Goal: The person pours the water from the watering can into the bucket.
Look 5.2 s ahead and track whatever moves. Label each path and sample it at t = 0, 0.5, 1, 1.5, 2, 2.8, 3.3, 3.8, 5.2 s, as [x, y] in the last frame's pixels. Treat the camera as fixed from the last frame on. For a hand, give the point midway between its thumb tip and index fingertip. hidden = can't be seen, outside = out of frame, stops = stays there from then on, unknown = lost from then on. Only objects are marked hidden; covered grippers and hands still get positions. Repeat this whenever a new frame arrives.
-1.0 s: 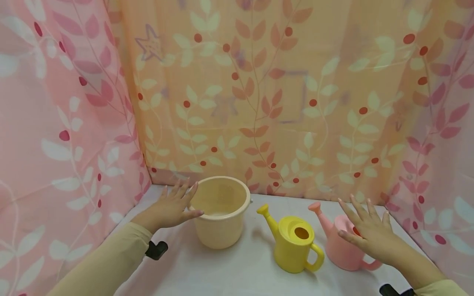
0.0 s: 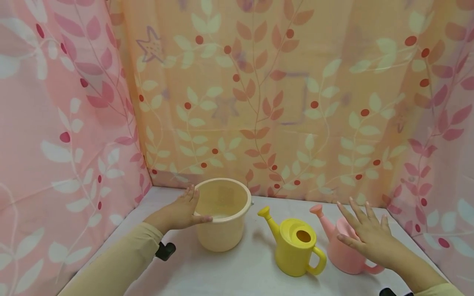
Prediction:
right hand: [339, 219] [335, 219] [328, 226] [322, 236] [318, 257] [315, 260] unknown

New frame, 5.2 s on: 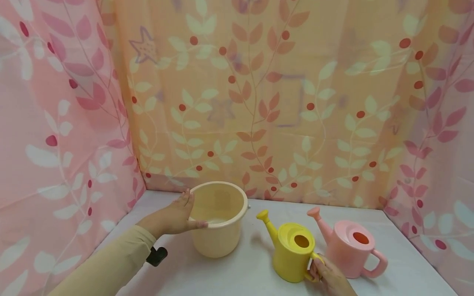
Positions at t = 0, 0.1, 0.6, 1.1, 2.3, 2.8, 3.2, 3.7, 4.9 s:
yellow watering can: [293, 252] [293, 253] [293, 252] [297, 246] [285, 194] [277, 180] [274, 183] stops
right hand: [313, 267] [312, 267] [312, 260] [318, 252] [308, 191] [298, 173] [291, 173] [286, 172] [283, 171]

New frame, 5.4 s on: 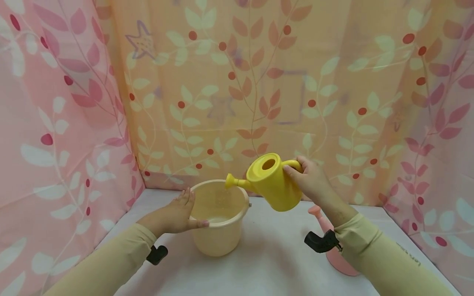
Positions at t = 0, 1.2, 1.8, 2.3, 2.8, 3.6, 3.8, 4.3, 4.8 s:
right hand: [286, 170] [279, 171] stops

